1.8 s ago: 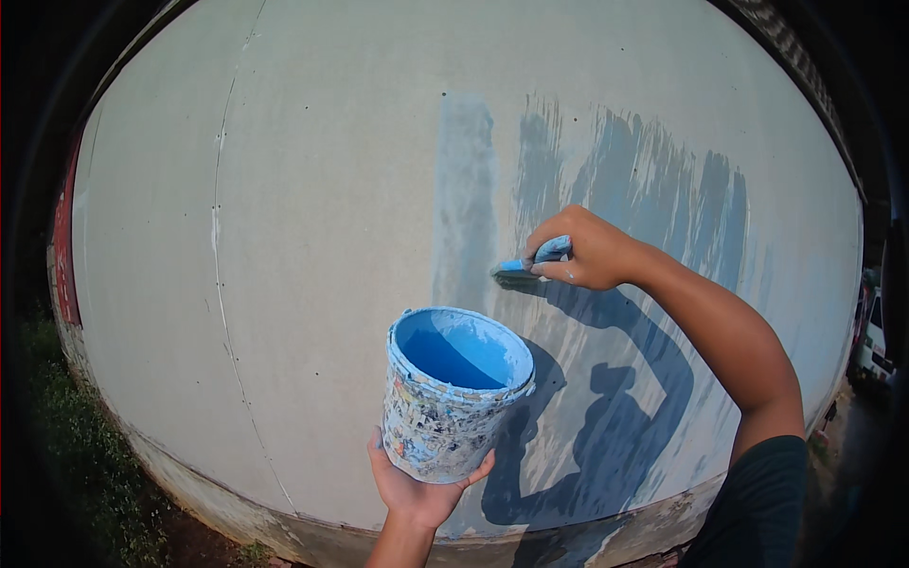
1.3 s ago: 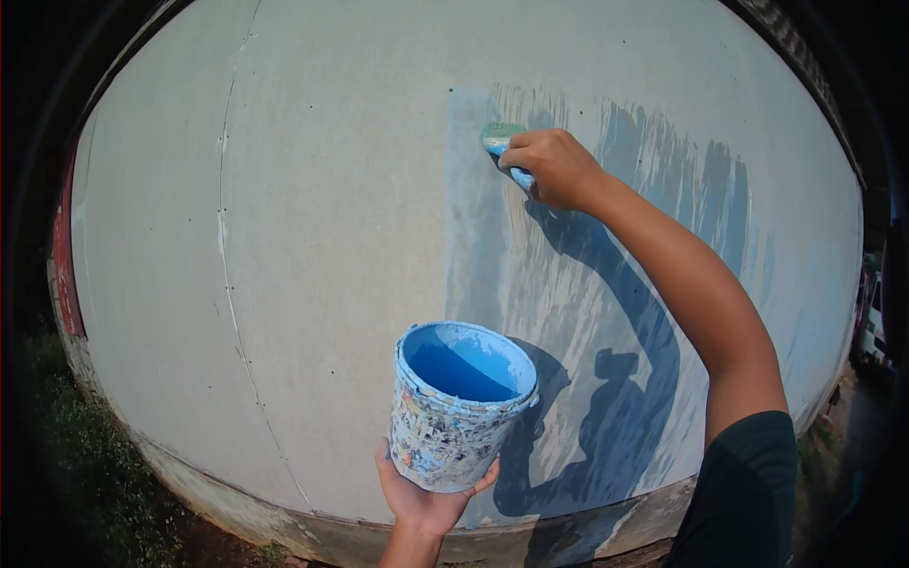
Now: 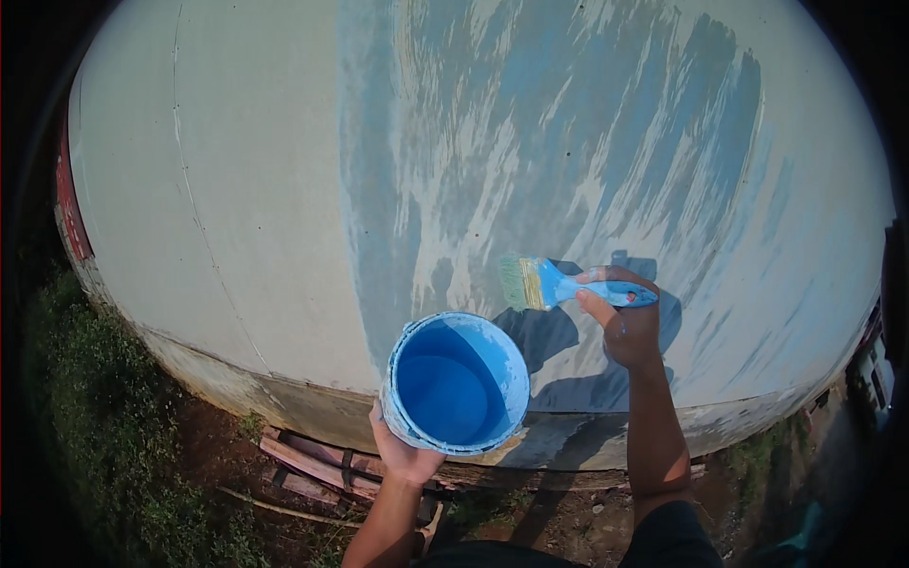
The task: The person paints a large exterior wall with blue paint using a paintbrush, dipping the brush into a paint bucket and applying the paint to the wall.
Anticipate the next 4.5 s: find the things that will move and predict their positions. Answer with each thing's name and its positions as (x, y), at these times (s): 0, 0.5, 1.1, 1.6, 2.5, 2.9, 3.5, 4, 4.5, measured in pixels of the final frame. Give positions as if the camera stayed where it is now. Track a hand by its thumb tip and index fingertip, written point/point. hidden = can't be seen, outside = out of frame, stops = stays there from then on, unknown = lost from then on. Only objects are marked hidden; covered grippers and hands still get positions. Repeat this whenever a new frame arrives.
paint-stained bucket: (456, 385) (535, 428) (553, 424) (534, 421) (601, 410) (653, 394) (679, 377) (683, 355) (671, 368)
blue-handled paintbrush: (565, 287) (631, 418) (625, 424) (596, 420) (678, 399) (734, 384) (760, 378) (778, 309) (740, 271)
left hand: (376, 393)/(423, 367) (471, 428)/(510, 407) (482, 421)/(515, 398) (456, 412)/(498, 393) (539, 409)/(576, 395) (607, 403)/(636, 387) (633, 391)/(668, 375) (649, 366)/(676, 354) (644, 389)/(665, 363)
right hand: (581, 296)/(578, 284) (634, 427)/(641, 411) (623, 432)/(630, 417) (591, 427)/(599, 411) (681, 413)/(684, 399) (736, 395)/(739, 385) (762, 390)/(767, 380) (772, 329)/(783, 312) (739, 288)/(741, 280)

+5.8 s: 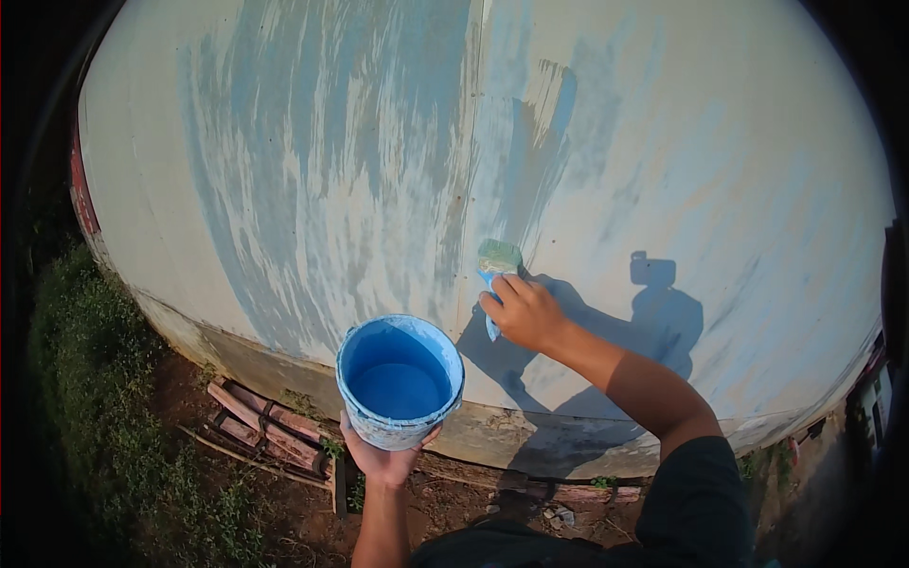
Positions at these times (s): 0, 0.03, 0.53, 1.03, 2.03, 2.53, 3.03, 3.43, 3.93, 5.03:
paint-stained bucket: (399, 381) (402, 380) (389, 380) (392, 391) (412, 386) (430, 407) (433, 417) (422, 418) (399, 418) (405, 415)
blue-handled paintbrush: (494, 283) (490, 299) (497, 196) (520, 243) (499, 339) (527, 358) (492, 411) (482, 415) (467, 415) (470, 421)
left hand: (343, 407)/(387, 374) (342, 405)/(387, 372) (337, 404)/(385, 373) (347, 412)/(388, 386) (359, 409)/(400, 381) (361, 419)/(396, 393) (359, 424)/(392, 399) (350, 431)/(379, 401) (337, 438)/(370, 409) (347, 435)/(382, 411)
right hand: (506, 294)/(495, 283) (497, 321)/(485, 312) (496, 220)/(495, 216) (530, 265)/(515, 249) (499, 351)/(493, 344) (546, 354)/(548, 343) (490, 406)/(501, 404) (475, 411)/(485, 408) (479, 407)/(480, 402) (482, 426)/(491, 417)

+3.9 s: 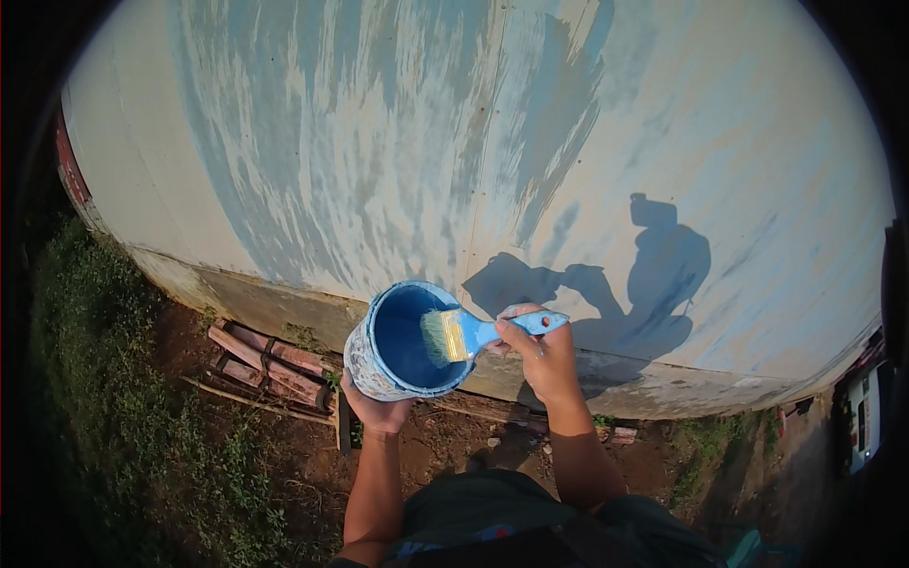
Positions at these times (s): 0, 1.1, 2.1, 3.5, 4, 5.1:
paint-stained bucket: (409, 342) (416, 339) (445, 329) (384, 340) (374, 349) (385, 357)
blue-handled paintbrush: (486, 332) (491, 338) (527, 311) (510, 232) (495, 225) (481, 304)
left hand: (342, 367)/(378, 334) (352, 364)/(391, 336) (389, 342)/(430, 320) (326, 354)/(364, 334) (318, 362)/(355, 341) (330, 374)/(367, 349)
right hand: (500, 323)/(500, 318) (504, 344)/(514, 333) (535, 315)/(532, 301) (512, 252)/(502, 230) (497, 253)/(485, 229) (490, 326)/(480, 309)

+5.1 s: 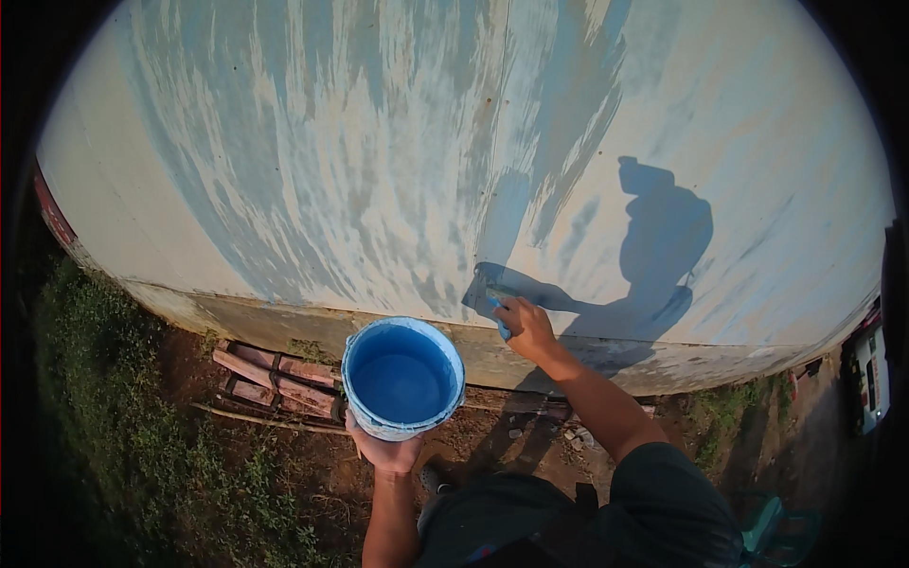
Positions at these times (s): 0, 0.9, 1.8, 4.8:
paint-stained bucket: (402, 378) (397, 393) (417, 402) hidden
blue-handled paintbrush: (496, 305) (548, 232) (505, 313) (479, 348)
left hand: (345, 403)/(381, 370) (356, 434)/(389, 392) (373, 436)/(400, 399) unknown
right hand: (508, 327)/(495, 311) (535, 258)/(534, 243) (504, 325)/(501, 322) (482, 356)/(477, 354)

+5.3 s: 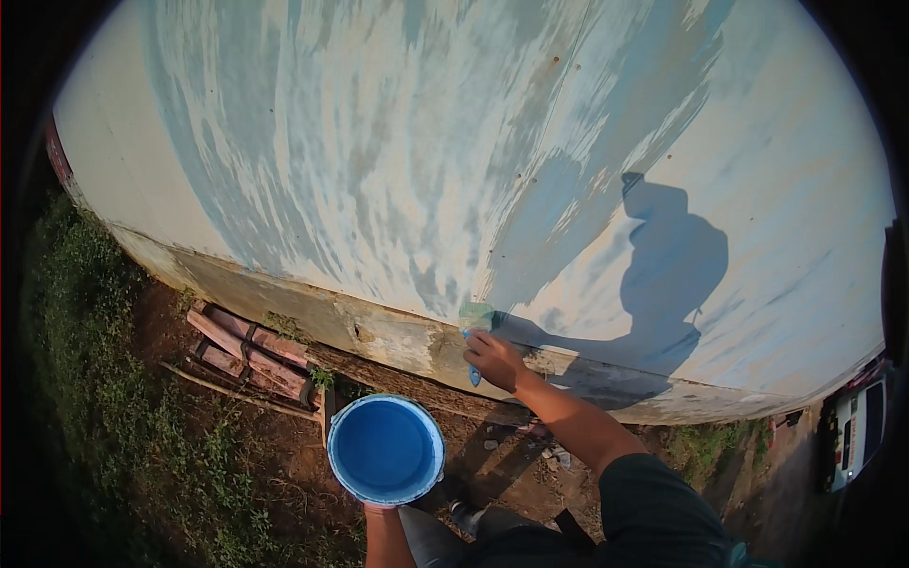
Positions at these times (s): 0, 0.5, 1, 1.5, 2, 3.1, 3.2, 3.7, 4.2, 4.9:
paint-stained bucket: hidden hidden (368, 404) (403, 390) (410, 397) (499, 296) (508, 286) (552, 255) (590, 155) (649, 51)
blue-handled paintbrush: (474, 339) (498, 267) (497, 303) (471, 418) (475, 426) (618, 319) (627, 313) (720, 242) hidden hidden
right hand: (475, 352)/(474, 349) (489, 293)/(488, 288) (488, 323)/(484, 307) (447, 425)/(477, 408) (454, 428)/(480, 415) (604, 336)/(623, 326) (624, 329)/(642, 310) (722, 284)/(713, 243) unknown

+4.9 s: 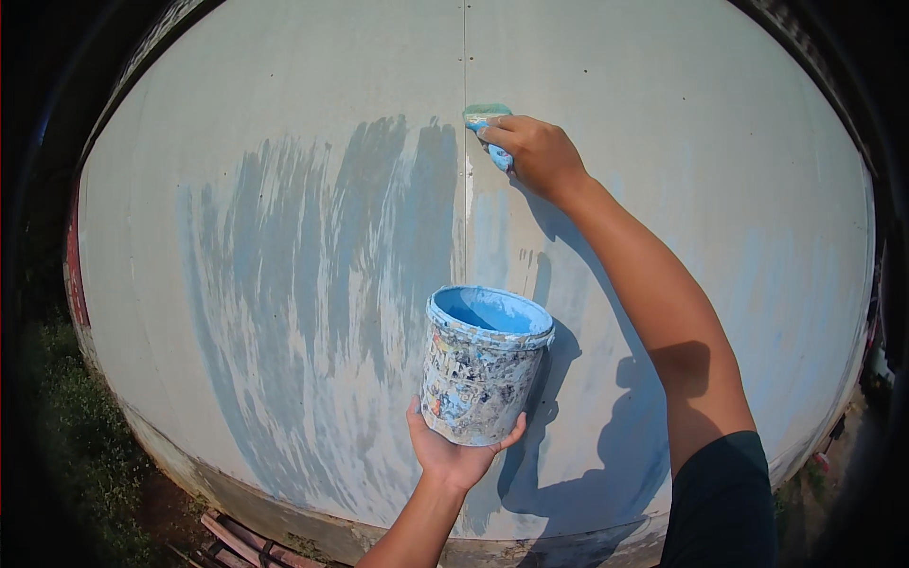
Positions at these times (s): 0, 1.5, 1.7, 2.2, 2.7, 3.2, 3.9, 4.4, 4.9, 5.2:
paint-stained bucket: (484, 364) (449, 392) (446, 391) (446, 397) (450, 402) (442, 410) (444, 426) (444, 425) (429, 424) (443, 424)
blue-handled paintbrush: (490, 133) (537, 346) (542, 278) (529, 268) (574, 204) (526, 388) (525, 402) (514, 319) (519, 291) (541, 232)
left hand: (420, 398)/(468, 369) (396, 427)/(443, 397) (394, 427)/(443, 397) (392, 435)/(443, 404) (395, 437)/(447, 410) (394, 441)/(448, 418) (399, 451)/(448, 431) (400, 450)/(450, 431) (388, 452)/(439, 429) (398, 450)/(451, 429)
right hand: (501, 153)/(486, 141) (550, 339)/(542, 333) (548, 284)/(544, 278) (542, 285)/(530, 277) (575, 229)/(569, 219) (540, 399)/(526, 391) (538, 414)/(525, 407) (517, 333)/(512, 326) (527, 297)/(519, 292) (547, 246)/(538, 237)

